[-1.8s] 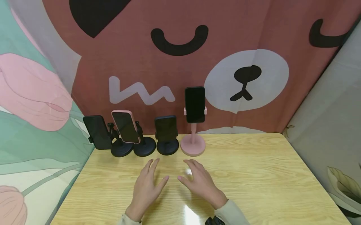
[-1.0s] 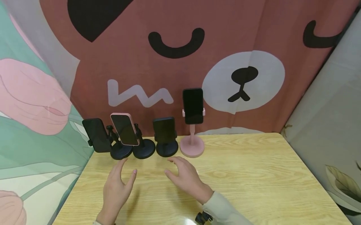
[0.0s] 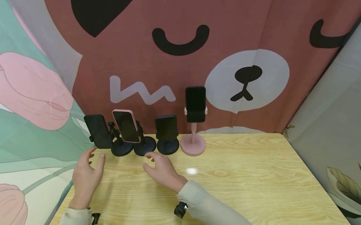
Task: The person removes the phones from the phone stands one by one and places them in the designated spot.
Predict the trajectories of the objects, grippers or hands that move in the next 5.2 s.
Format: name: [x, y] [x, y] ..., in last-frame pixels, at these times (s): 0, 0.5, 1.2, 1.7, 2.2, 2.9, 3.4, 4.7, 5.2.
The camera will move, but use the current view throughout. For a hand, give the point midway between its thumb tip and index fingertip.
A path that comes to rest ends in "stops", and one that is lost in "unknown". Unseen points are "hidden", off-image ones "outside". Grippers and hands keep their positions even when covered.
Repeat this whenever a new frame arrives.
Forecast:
black smartphone: [99, 131] [99, 131] [99, 131] [99, 131] [96, 138] [100, 141] [100, 144] [139, 149] [156, 151]
black clamp phone stand with round base: [119, 142] [119, 142] [119, 142] [114, 139] [114, 143] [112, 157] [114, 165] [148, 177] [162, 179]
left hand: [100, 151] [88, 145] [89, 135] [91, 135] [90, 141] [93, 146] [90, 152] [128, 157] [147, 157]
right hand: [143, 160] [128, 154] [114, 142] [111, 143] [111, 146] [116, 146] [116, 147] [155, 155] [172, 156]

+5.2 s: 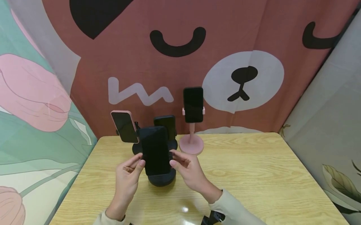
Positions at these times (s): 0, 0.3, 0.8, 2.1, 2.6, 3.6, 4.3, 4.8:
black smartphone: [155, 151] [165, 151] [179, 152] [187, 152] stops
black clamp phone stand with round base: [161, 178] [170, 177] [179, 177] [187, 175] stops
left hand: [146, 157] [155, 157] [169, 158] [178, 157] stops
right hand: [171, 156] [179, 156] [192, 158] [200, 158] stops

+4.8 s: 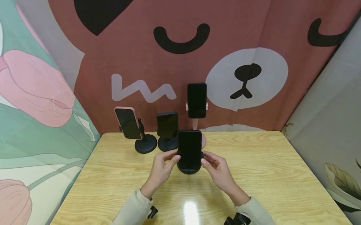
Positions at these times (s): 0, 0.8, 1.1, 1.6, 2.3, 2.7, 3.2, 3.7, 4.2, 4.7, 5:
right hand: [202, 156] [195, 138] [182, 135] [168, 135] [171, 135] [172, 138] [174, 137] [176, 137] [178, 139] stops

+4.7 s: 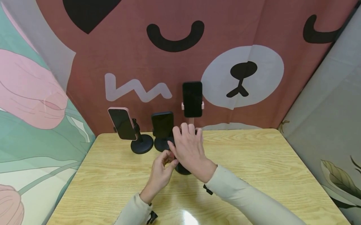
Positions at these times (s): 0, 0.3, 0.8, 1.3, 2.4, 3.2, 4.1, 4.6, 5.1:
black smartphone: hidden hidden [188, 151] [187, 151] [188, 152] [187, 153] [189, 154] [197, 155] [207, 154]
black clamp phone stand with round base: [182, 169] [182, 169] [182, 170] [182, 169] [182, 169] [180, 169] [183, 162] [184, 158] [187, 159]
left hand: [179, 159] [178, 159] [178, 159] [178, 158] [181, 157] [181, 157] [184, 159] stops
right hand: [175, 138] [175, 139] [175, 141] [176, 143] [175, 145] [174, 147] [175, 147] [183, 148] [192, 146]

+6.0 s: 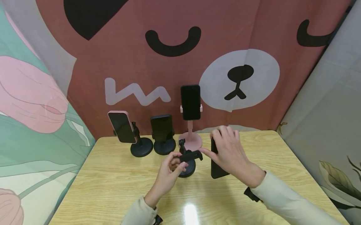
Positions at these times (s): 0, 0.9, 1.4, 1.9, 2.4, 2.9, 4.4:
black smartphone: [221, 156] [227, 160] [227, 160] [228, 162] [231, 164] [237, 164] [252, 169]
black clamp phone stand with round base: [187, 160] [187, 159] [187, 160] [185, 162] [180, 164] [172, 164] [134, 164]
left hand: [186, 160] [184, 160] [183, 160] [179, 163] [171, 165] [161, 164] [116, 165]
right hand: [208, 146] [213, 148] [214, 150] [214, 153] [218, 153] [224, 153] [239, 158]

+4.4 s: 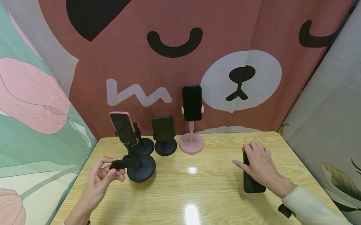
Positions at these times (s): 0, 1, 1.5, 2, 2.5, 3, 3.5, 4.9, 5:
black smartphone: [254, 171] [259, 174] [259, 176] [260, 179] [262, 181] [264, 183] [265, 181] [277, 187] [278, 187]
black clamp phone stand with round base: [135, 164] [118, 158] [114, 153] [115, 151] [115, 147] stops
left hand: [118, 166] [98, 160] [95, 153] [97, 149] [96, 143] stops
right hand: [241, 159] [246, 162] [246, 163] [246, 166] [246, 168] [248, 170] [249, 169] [259, 175] [259, 175]

